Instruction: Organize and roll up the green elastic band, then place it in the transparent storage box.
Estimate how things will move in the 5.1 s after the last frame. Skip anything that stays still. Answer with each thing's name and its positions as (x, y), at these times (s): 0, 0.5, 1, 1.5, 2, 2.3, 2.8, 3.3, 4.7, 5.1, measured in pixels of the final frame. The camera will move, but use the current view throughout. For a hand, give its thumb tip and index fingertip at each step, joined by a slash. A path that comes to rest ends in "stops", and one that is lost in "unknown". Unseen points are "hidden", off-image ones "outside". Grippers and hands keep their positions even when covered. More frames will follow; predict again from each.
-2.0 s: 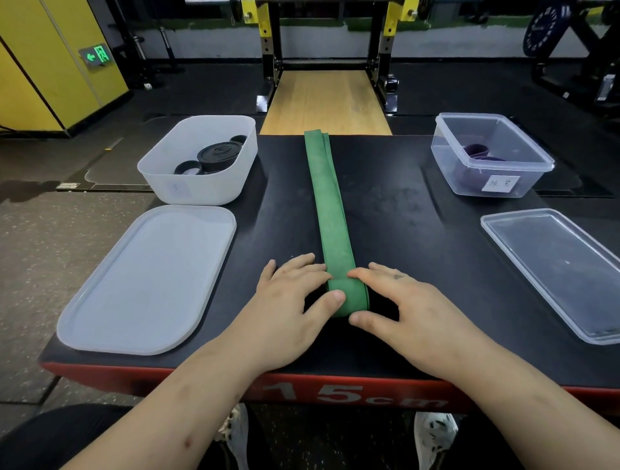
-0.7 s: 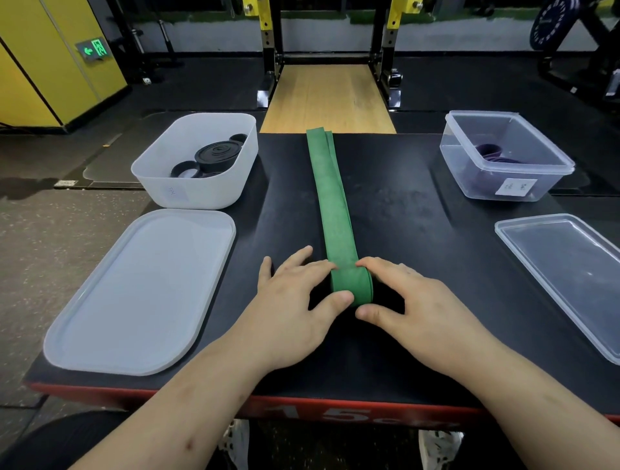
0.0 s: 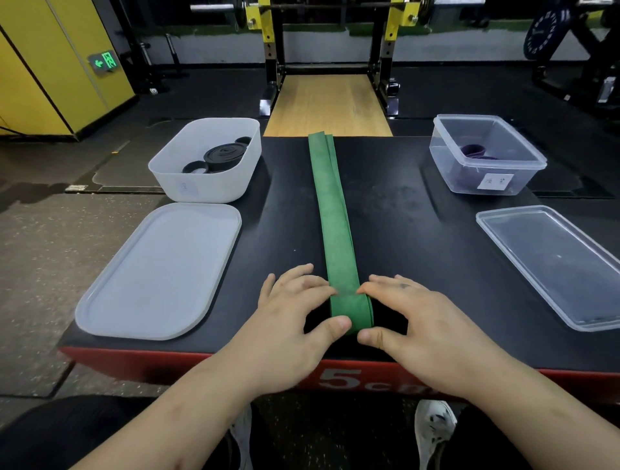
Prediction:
green elastic band: (342, 265) (341, 257) (339, 246) (337, 240) (337, 236) (337, 236) (343, 260) (344, 258) (340, 235) (340, 230)
left hand: (345, 317)/(343, 286) (348, 324)/(341, 269) (343, 299)/(343, 261) (334, 269)/(335, 252) (334, 258)/(337, 252) (346, 299)/(339, 243) (350, 333)/(346, 276) (351, 327)/(341, 265) (341, 266)/(340, 257) (349, 285)/(335, 232)
right hand: (355, 331)/(348, 280) (356, 304)/(350, 280) (359, 285)/(353, 252) (351, 303)/(351, 246) (348, 285)/(347, 245) (351, 283)/(348, 248) (358, 316)/(351, 278) (358, 303)/(350, 277) (357, 286)/(354, 240) (357, 270)/(351, 236)

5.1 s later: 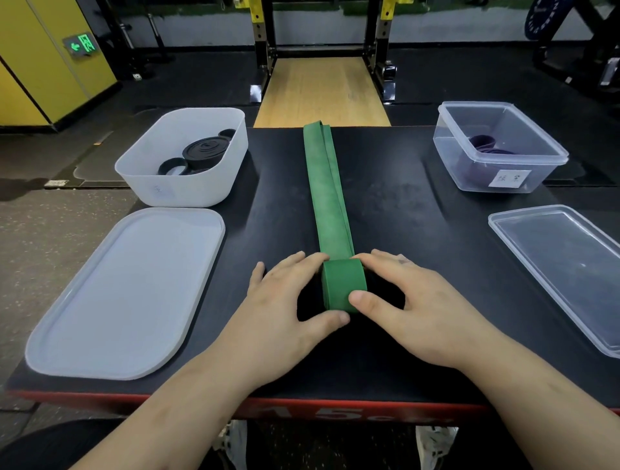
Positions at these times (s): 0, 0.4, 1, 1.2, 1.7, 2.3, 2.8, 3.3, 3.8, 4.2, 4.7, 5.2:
green elastic band: (336, 244) (339, 254) (346, 287) (346, 284) (346, 280) (344, 270) (343, 257) (343, 254) (351, 296) (349, 299) (348, 282) (347, 269)
left hand: (348, 311)/(331, 245) (346, 320)/(341, 259) (358, 351)/(358, 303) (353, 345)/(353, 294) (360, 372)/(345, 289) (354, 333)/(345, 282) (353, 326)/(335, 250) (347, 322)/(339, 251) (357, 392)/(353, 313) (361, 389)/(346, 309) (353, 338)/(354, 315) (347, 323)/(337, 264)
right hand: (357, 293)/(350, 248) (357, 306)/(346, 265) (366, 331)/(350, 326) (364, 327)/(352, 327) (370, 319)/(348, 292) (362, 359)/(356, 269) (356, 308)/(351, 264) (361, 297)/(346, 270) (367, 354)/(353, 358) (386, 371)/(360, 295) (369, 383)/(362, 281) (368, 329)/(354, 272)

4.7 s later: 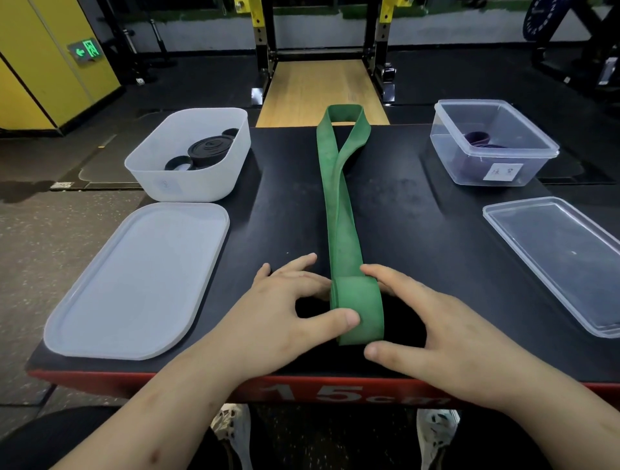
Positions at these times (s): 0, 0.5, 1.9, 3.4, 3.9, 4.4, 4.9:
green elastic band: (347, 266) (346, 254) (345, 286) (341, 249) (342, 268) (340, 281) (343, 280)
left hand: (351, 315)/(353, 298) (346, 302)/(336, 251) (359, 379)/(347, 293) (355, 309)/(343, 246) (354, 332)/(354, 273) (351, 355)/(346, 280) (351, 348)/(345, 279)
right hand: (367, 358)/(360, 265) (365, 309)/(353, 259) (377, 332)/(348, 310) (361, 288)/(350, 262) (385, 267)/(359, 279) (377, 226)/(365, 232) (341, 213)/(350, 204)

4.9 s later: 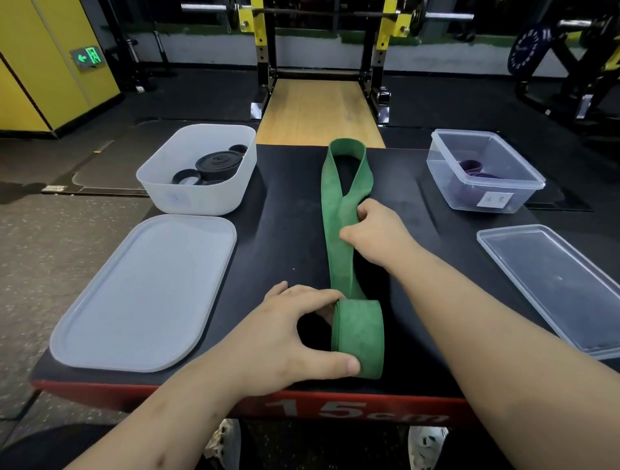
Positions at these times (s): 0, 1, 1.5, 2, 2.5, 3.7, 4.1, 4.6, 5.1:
green elastic band: (349, 297) (354, 296) (353, 295) (354, 294) (353, 296) (352, 299) (351, 296) (354, 285) (353, 282)
left hand: (362, 363)/(353, 297) (360, 360)/(353, 300) (359, 360)/(353, 296) (361, 360)/(351, 293) (360, 358)/(353, 295) (365, 365)/(349, 293) (364, 353)/(348, 295) (360, 310)/(361, 295) (361, 358)/(350, 276)
right hand: (346, 232)/(354, 224) (353, 206)/(358, 168) (341, 207)/(334, 184) (346, 212)/(330, 201) (353, 215)/(335, 196) (378, 321)/(347, 286) (379, 327)/(348, 286) (367, 385)/(363, 272) (360, 365)/(360, 275)

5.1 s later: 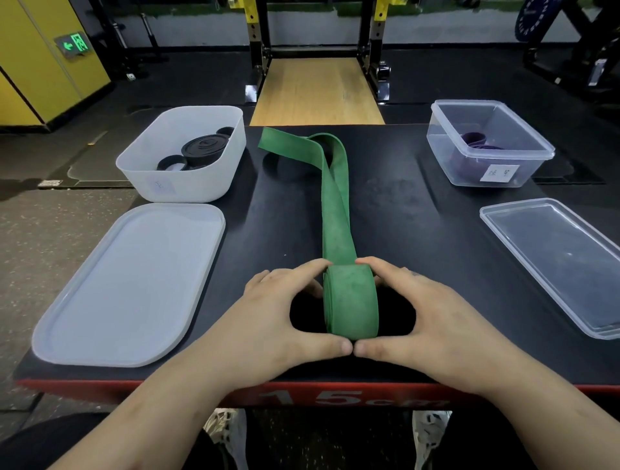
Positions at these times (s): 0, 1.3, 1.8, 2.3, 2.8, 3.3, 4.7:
green elastic band: (344, 267) (347, 280) (348, 266) (348, 262) (352, 277) (354, 268) (361, 312)
left hand: (353, 348)/(341, 261) (357, 361)/(347, 271) (354, 315)/(350, 266) (350, 311)/(344, 257) (358, 347)/(349, 278) (356, 312)/(350, 276) (369, 375)/(347, 291)
right hand: (353, 355)/(352, 259) (360, 336)/(340, 305) (366, 358)/(356, 247) (358, 347)/(352, 250) (370, 360)/(355, 274) (372, 336)/(356, 261) (366, 255)/(363, 278)

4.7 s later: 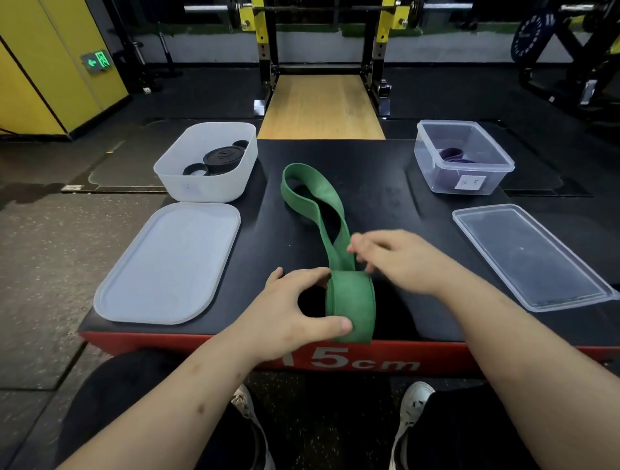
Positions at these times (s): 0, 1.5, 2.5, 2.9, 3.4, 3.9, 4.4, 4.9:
right hand: (349, 236)/(350, 258) (380, 164)/(371, 162) (388, 161)/(382, 159) (369, 171)/(371, 175) (348, 168)/(358, 153) (348, 180)/(373, 157) (348, 224)/(350, 200) (377, 314)/(352, 266)

